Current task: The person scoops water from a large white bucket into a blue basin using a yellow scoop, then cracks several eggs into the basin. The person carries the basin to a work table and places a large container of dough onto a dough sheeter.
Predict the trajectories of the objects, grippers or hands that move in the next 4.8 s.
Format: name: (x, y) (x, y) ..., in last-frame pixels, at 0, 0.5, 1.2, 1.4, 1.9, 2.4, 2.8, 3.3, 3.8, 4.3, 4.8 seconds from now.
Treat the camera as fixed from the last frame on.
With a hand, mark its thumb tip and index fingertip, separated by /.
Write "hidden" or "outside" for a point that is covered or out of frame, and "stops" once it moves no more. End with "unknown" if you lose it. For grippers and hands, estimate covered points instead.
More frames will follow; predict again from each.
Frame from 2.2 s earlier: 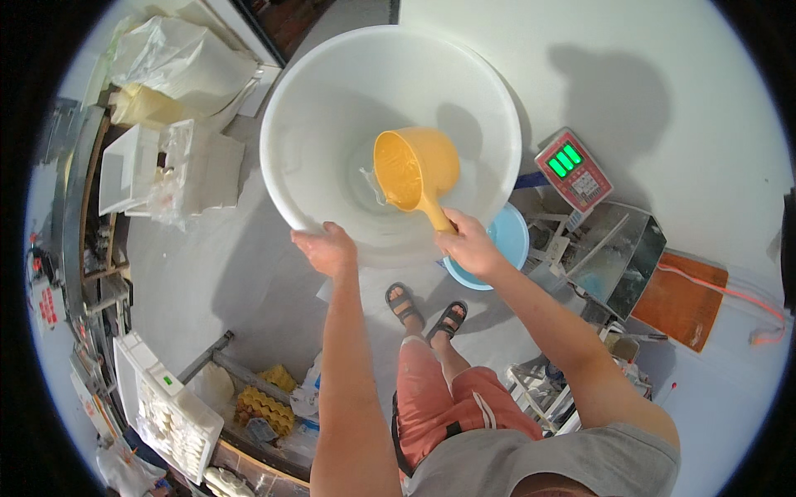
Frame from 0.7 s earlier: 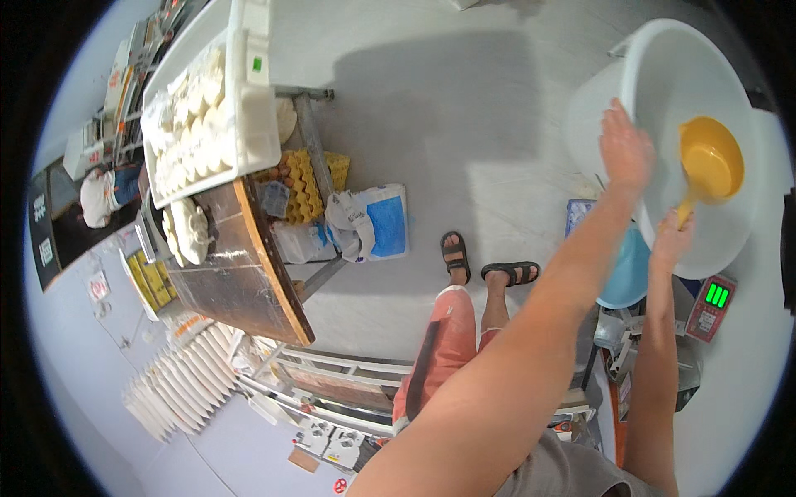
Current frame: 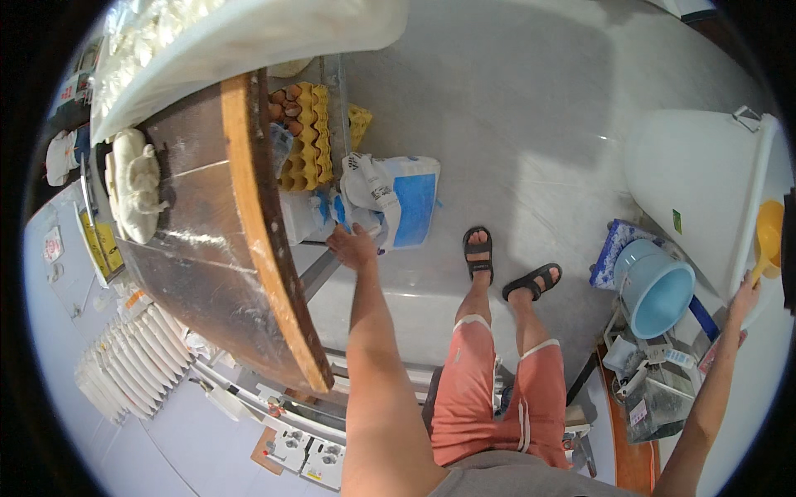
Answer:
yellow plastic scoop: (771, 236) (773, 244) (774, 235) (770, 231) (784, 270) (750, 380) (729, 403) (713, 358) (705, 348) stops
small blue and white packet: (326, 209) (324, 207) (438, 224) (565, 255) (701, 418) (719, 433) (711, 424) (685, 391) (671, 386) (675, 386) (677, 385)
left hand: (358, 223)/(342, 223) (336, 224)/(328, 223) (415, 238)/(421, 234) (519, 260)/(522, 263) (673, 406)/(681, 400) (704, 409)/(706, 404) (693, 406)/(696, 387) (668, 387)/(658, 376) (657, 378)/(644, 374) (662, 378)/(651, 369) (660, 382)/(653, 371)
right hand: (752, 270)/(755, 270) (755, 275)/(756, 272) (741, 264)/(748, 266) (732, 257)/(738, 257) (751, 311)/(761, 301) (703, 429)/(717, 411) (697, 423)/(698, 419) (679, 383)/(679, 379) (671, 375)/(672, 370) stops

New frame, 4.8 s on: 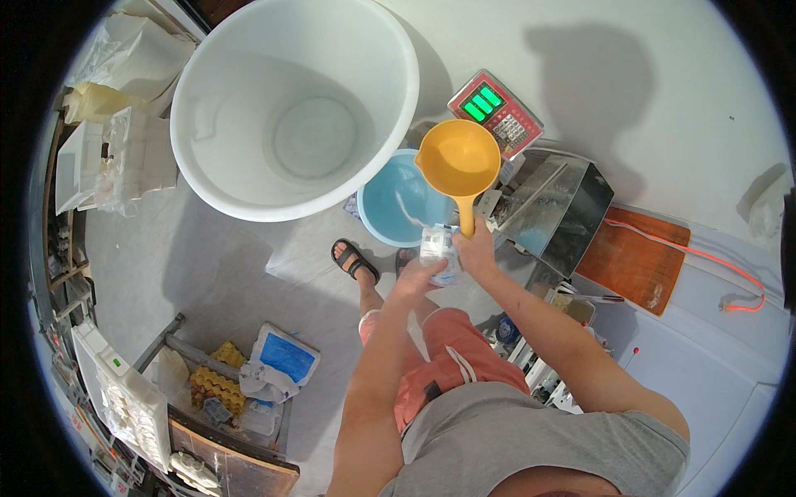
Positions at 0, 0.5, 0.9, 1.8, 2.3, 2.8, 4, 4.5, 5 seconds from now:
yellow plastic scoop: (460, 160) (450, 162) (446, 161) (452, 164) (464, 173) (480, 187) (401, 238) (395, 259) (439, 211)
small blue and white packet: (439, 253) (435, 256) (432, 256) (435, 258) (439, 252) (442, 252) (281, 407) (261, 406) (261, 406)
left hand: (445, 260)/(446, 253) (434, 249)/(443, 251) (432, 249)/(439, 248) (436, 248)/(443, 251) (444, 253)/(436, 247) (445, 262)/(432, 241) (281, 413)/(286, 413) (323, 377)/(314, 381) (243, 234)/(233, 240)
right hand: (457, 232)/(466, 222) (449, 237)/(456, 225) (444, 235)/(454, 225) (452, 238)/(458, 227) (460, 248)/(470, 232) (467, 262)/(473, 254) (427, 287)/(428, 278) (417, 310)/(421, 301) (444, 253)/(444, 251)

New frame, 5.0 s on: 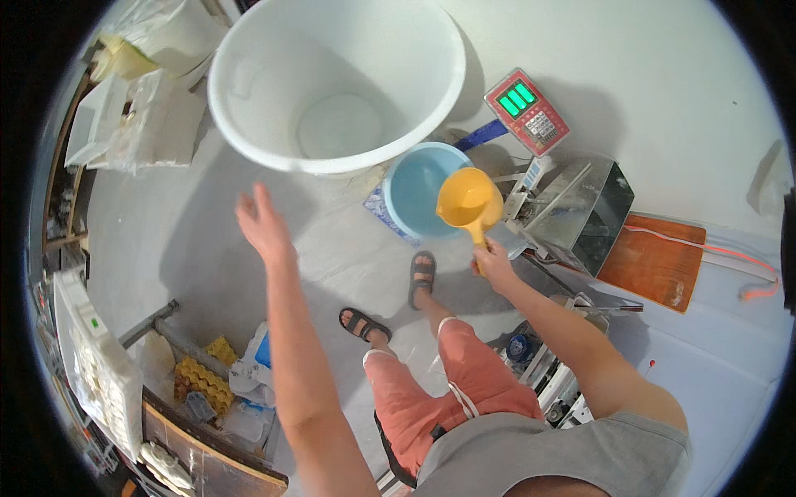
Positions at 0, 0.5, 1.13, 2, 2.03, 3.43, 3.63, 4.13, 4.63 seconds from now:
yellow plastic scoop: (470, 201) (422, 199) (434, 191) (438, 199) (437, 201) (441, 198) (431, 201) stops
left hand: (265, 191)/(250, 203) (267, 147)/(237, 161) (268, 151)/(238, 160) (272, 150)/(235, 162) (272, 150)/(235, 161) (273, 147)/(239, 163) (273, 147)/(238, 161) (272, 147)/(242, 157) (262, 146)/(236, 161)
right hand: (474, 244)/(473, 244) (439, 225)/(438, 222) (441, 211)/(442, 205) (436, 219)/(439, 217) (436, 221)/(438, 220) (442, 238)/(447, 226) (441, 238)/(443, 222) (444, 212)/(444, 203) (439, 227)/(437, 227)

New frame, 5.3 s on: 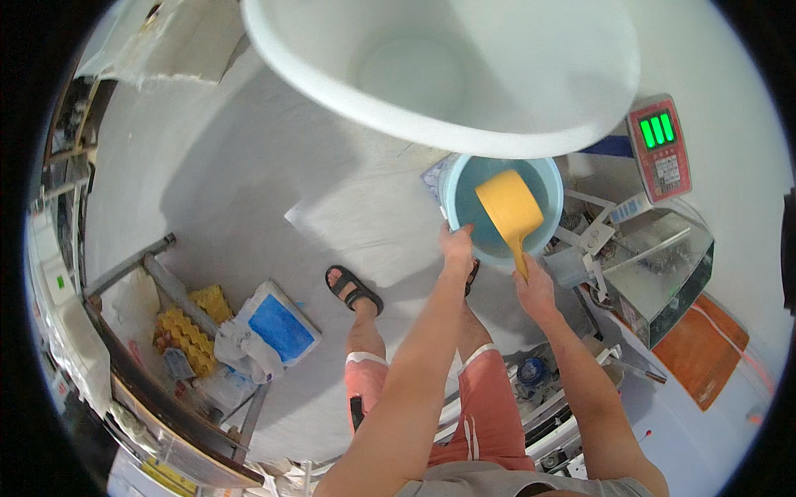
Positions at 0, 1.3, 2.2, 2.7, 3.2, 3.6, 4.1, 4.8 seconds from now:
yellow plastic scoop: (510, 207) (240, 224) (222, 207) (235, 218) (248, 222) (230, 222) (226, 217) (249, 212)
light blue plastic basin: (501, 206) (196, 278) (191, 265) (191, 268) (200, 257) (194, 262) (194, 261) (201, 259)
left hand: (473, 227)/(459, 219) (225, 269)/(219, 266) (209, 256)/(203, 251) (195, 250)/(206, 248) (204, 238)/(206, 234) (200, 246)/(206, 243) (201, 243)/(207, 241) (206, 238)/(210, 237)
right hand: (517, 275)/(524, 256) (271, 216)/(261, 213) (258, 234)/(256, 218) (259, 200)/(249, 201) (258, 222)/(264, 221) (256, 233)/(260, 225) (270, 224)/(257, 214) (266, 219)/(269, 216)

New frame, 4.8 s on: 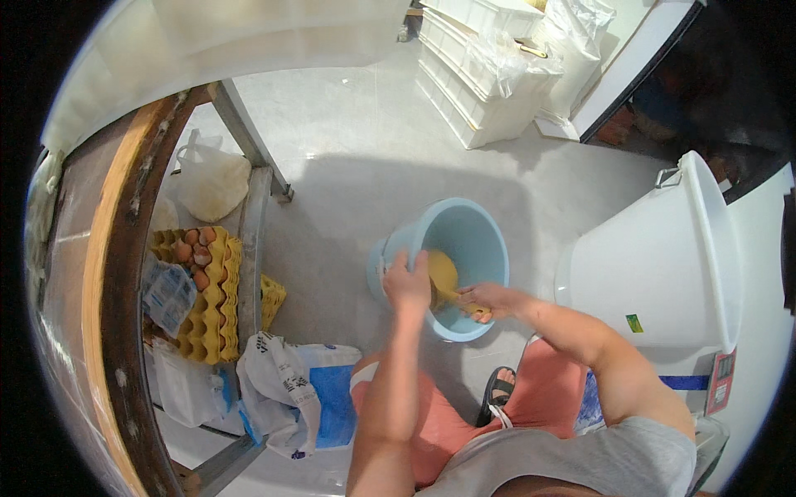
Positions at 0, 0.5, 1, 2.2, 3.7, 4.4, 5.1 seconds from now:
yellow plastic scoop: (442, 278) (458, 273) (442, 259) (458, 273) (470, 278) (449, 265) (463, 285)
light blue plastic basin: (450, 268) (451, 264) (447, 262) (459, 267) (470, 272) stops
left hand: (422, 253)/(412, 255) (420, 247)/(412, 250) (402, 248)/(401, 252) (417, 254)/(412, 255) (446, 254)/(431, 254) (437, 255)/(423, 260) (435, 252)/(424, 262)
right hand: (459, 301)/(453, 301) (489, 312)/(481, 303) (485, 318)/(477, 295) (479, 314)/(469, 314) (490, 322)/(482, 316) (484, 298)/(472, 282) (497, 313)/(491, 319)

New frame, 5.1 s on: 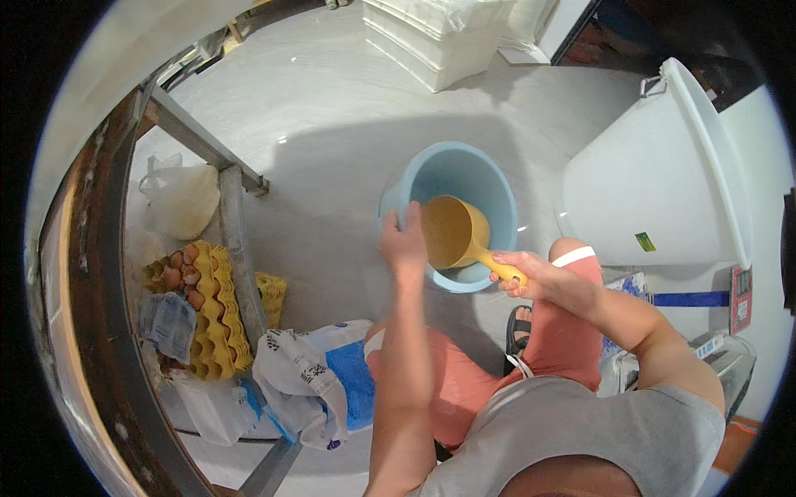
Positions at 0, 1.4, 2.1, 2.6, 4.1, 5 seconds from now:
yellow plastic scoop: (454, 232) (441, 218) (428, 204) (442, 198) (442, 189) (712, 58)
light blue plastic basin: (453, 217) (456, 210) (426, 212) (430, 210) (427, 212) (393, 218)
left hand: (414, 205)/(407, 218) (404, 205)/(405, 210) (363, 220)/(367, 232) (366, 217)/(370, 228) (364, 220)/(364, 233) (331, 226)/(328, 232)
right hand: (495, 254)/(491, 262) (467, 251)/(461, 248) (473, 251)/(459, 234) (466, 245)/(465, 235) (474, 245)/(467, 236) (717, 138)/(721, 119)

